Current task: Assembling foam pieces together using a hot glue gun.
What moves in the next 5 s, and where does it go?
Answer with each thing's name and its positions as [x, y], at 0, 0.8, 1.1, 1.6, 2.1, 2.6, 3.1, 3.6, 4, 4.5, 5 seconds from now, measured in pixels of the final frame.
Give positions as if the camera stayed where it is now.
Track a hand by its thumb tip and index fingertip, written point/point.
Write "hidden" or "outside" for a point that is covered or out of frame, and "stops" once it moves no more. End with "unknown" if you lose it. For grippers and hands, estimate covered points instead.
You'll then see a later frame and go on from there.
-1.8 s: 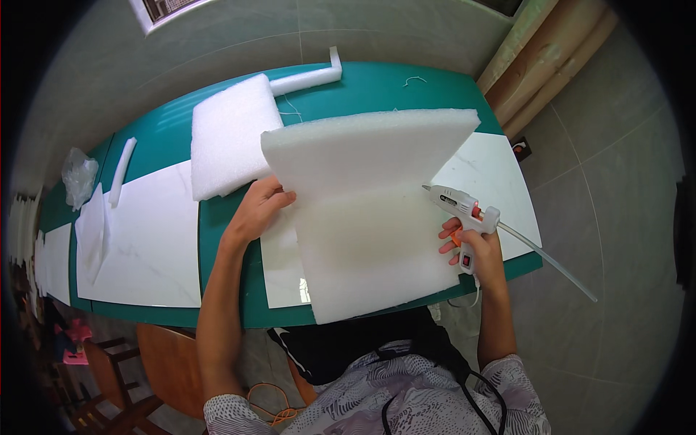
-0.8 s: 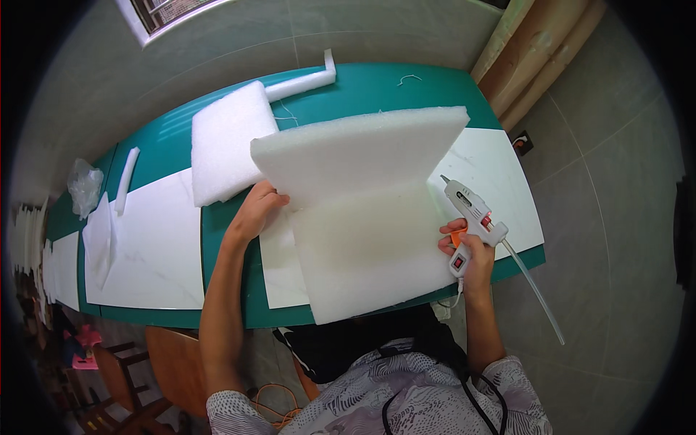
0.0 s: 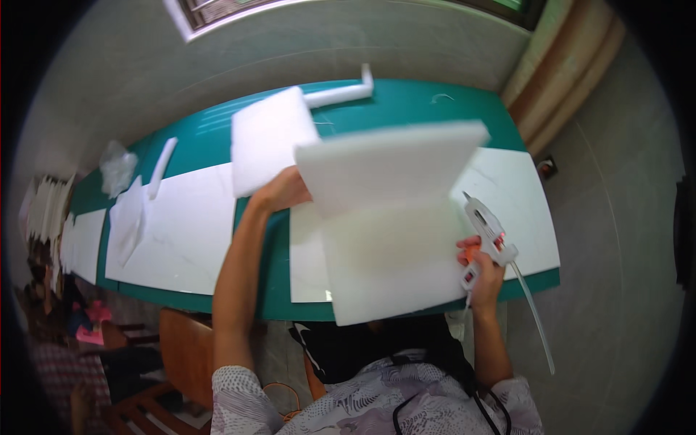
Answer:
thick white foam sheet: [388, 169] [397, 175] [395, 179] stops
left hand: [319, 167]/[338, 171] [364, 196]/[380, 180] [366, 193]/[380, 175] [359, 178]/[371, 157] [369, 173]/[394, 152] [338, 231]/[357, 210] [360, 189]/[375, 168] [368, 183]/[380, 163] stops
right hand: [478, 252]/[473, 240] [481, 255]/[475, 243] [478, 259]/[471, 246] [476, 259]/[468, 248] [475, 260]/[467, 252] stops

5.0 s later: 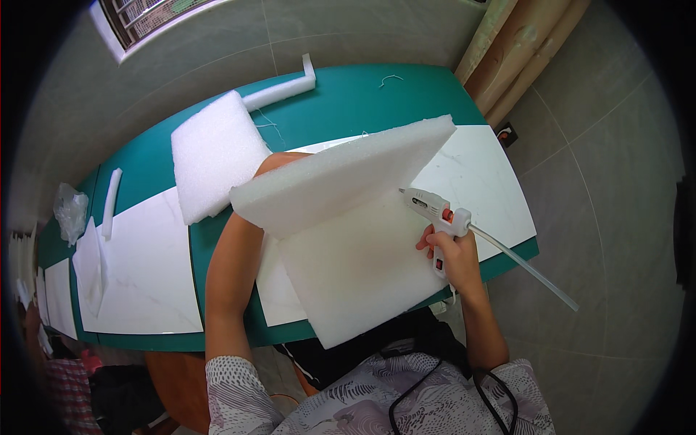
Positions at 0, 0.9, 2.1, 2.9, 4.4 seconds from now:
white hot glue gun: [436, 211] [440, 211] [448, 262] stops
left hand: [307, 183]/[316, 164] [311, 179]/[318, 160] [309, 175]/[315, 162] [304, 219]/[324, 183] [294, 201]/[299, 160]
right hand: [432, 234]/[425, 239] [434, 234]/[429, 241] [441, 292]/[430, 261] stops

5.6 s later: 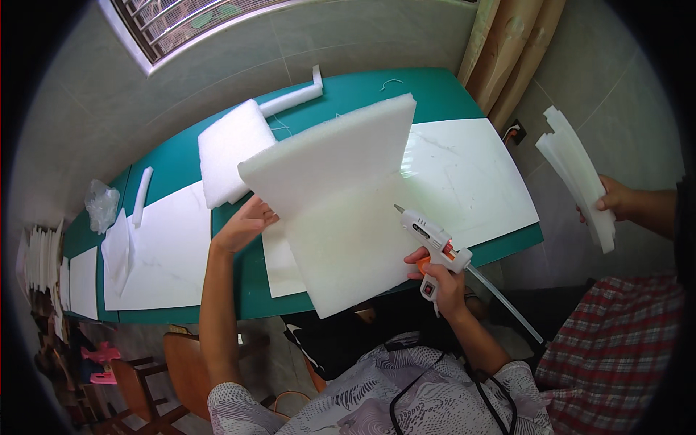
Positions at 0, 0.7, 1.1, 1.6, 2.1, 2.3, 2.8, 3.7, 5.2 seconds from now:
white hot glue gun: [435, 239] [439, 224] [417, 189] [379, 196] [377, 197] [381, 196] [443, 250] [431, 250] [459, 260]
thick white foam sheet: [333, 159] [334, 154] [330, 157] [336, 160] [336, 160] [337, 158] [330, 158] [324, 155] [234, 130]
left hand: [263, 215]/[282, 190] [278, 199]/[287, 192] [277, 202]/[284, 194] [281, 205]/[288, 196] [281, 204]/[289, 195] [281, 204]/[289, 193] [286, 207]/[288, 191] [287, 206]/[287, 189] [274, 255]/[273, 241]
right hand: [427, 263]/[417, 250] [435, 249]/[422, 234] [419, 207]/[413, 206] [381, 215]/[379, 222] [378, 215]/[383, 228] [383, 218]/[387, 225] [438, 273]/[425, 254] [422, 272]/[412, 261] [450, 283]/[440, 263]

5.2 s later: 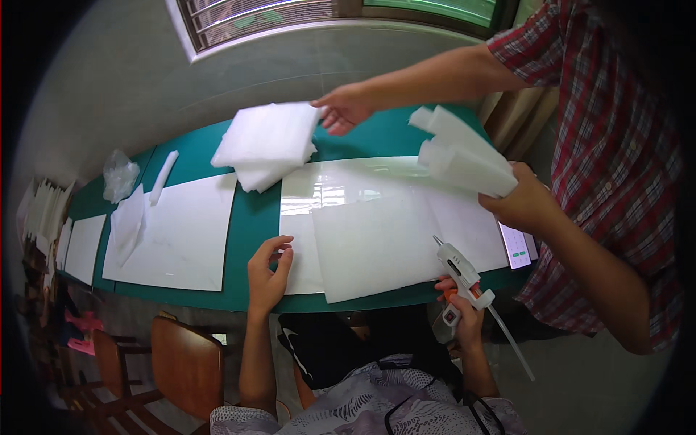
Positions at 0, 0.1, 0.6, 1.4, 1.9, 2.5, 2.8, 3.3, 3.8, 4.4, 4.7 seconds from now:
white hot glue gun: [462, 273] [462, 273] [459, 280] [458, 278] [455, 274] [454, 275] [442, 271] [433, 266] [429, 257] [409, 229] [392, 209]
narrow white foam strip: hidden hidden [360, 186] [360, 186] [360, 186] [363, 186] [364, 183] [354, 165] [359, 183] [360, 175] [362, 181]
left hand: [290, 250]/[291, 237] [281, 256]/[282, 245] [324, 281]/[317, 260] [341, 296]/[334, 274] [255, 255]/[249, 239] [332, 197]/[336, 184] [332, 197]/[335, 184] [330, 179]/[332, 159] [328, 194]/[331, 180] [325, 185]/[327, 174] [328, 187]/[335, 176]
right hand: [453, 294]/[445, 275] [453, 297]/[446, 277] [451, 301]/[443, 282] [452, 302]/[442, 285] [450, 299]/[440, 283] [449, 299]/[439, 285] [438, 295]/[427, 283] [430, 289]/[419, 280] [425, 280]/[416, 273] [405, 250]/[401, 248] [391, 226]/[389, 232]

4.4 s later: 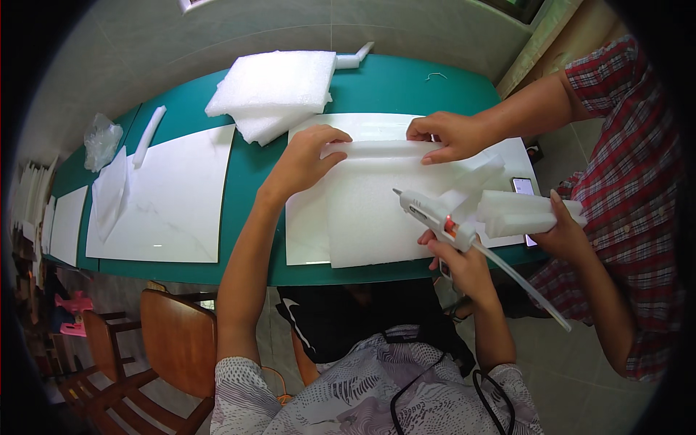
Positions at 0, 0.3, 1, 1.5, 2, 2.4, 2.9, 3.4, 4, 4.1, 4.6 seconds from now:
white hot glue gun: [436, 219] [419, 192] [403, 188] [398, 193] [399, 193] [391, 190] [393, 191] [393, 193] [389, 186] [387, 184] [384, 180]
narrow white foam strip: [388, 149] [389, 155] [388, 159] [394, 161] [402, 162] [391, 164] [387, 164] [397, 168] [388, 163] stops
left hand: [343, 154]/[346, 141] [346, 155]/[355, 144] [337, 146]/[350, 145] [336, 150]/[349, 139] [336, 153]/[344, 150] [340, 159]/[347, 155] stops
right hand: [431, 241]/[424, 236] [417, 212]/[412, 215] [399, 208]/[393, 199] [394, 212]/[387, 216] [393, 215]/[387, 218] [386, 208]/[383, 212] [387, 209]/[383, 214] [386, 212]/[381, 212] [384, 206]/[382, 207] [383, 204]/[380, 207] [379, 200]/[377, 196]

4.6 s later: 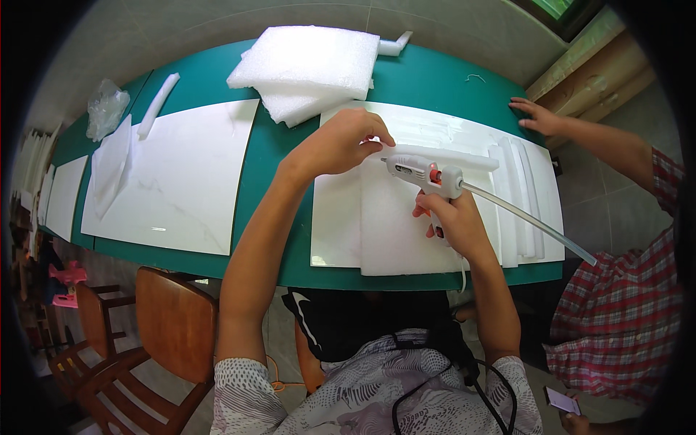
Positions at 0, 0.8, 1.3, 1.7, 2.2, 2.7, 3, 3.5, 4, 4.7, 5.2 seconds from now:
white hot glue gun: [427, 176] [429, 190] [491, 223] [479, 212] [471, 187] [469, 179] [471, 182] [474, 190] [503, 201] [506, 194] [499, 189]
narrow white foam strip: [433, 156] [439, 166] [446, 167] [441, 163] [442, 158] [442, 153] [443, 154] [442, 158] [440, 158] stops
left hand: [380, 147]/[391, 144] [376, 152]/[387, 150] [377, 155]/[402, 154] [396, 154]/[407, 151] [398, 150]/[424, 148] [399, 145]/[424, 144] [399, 146]/[424, 144] [397, 149]/[422, 148] [391, 149]/[428, 148] [420, 149]/[445, 148] [413, 150]/[444, 149]
right hand: [421, 199]/[416, 193] [424, 216]/[420, 220] [481, 243]/[471, 235] [475, 235]/[464, 225] [466, 207]/[456, 213] [465, 198]/[457, 204] [466, 200]/[459, 208] [469, 209]/[461, 212] [498, 215]/[486, 213] [501, 210]/[491, 207] [495, 204]/[485, 203]

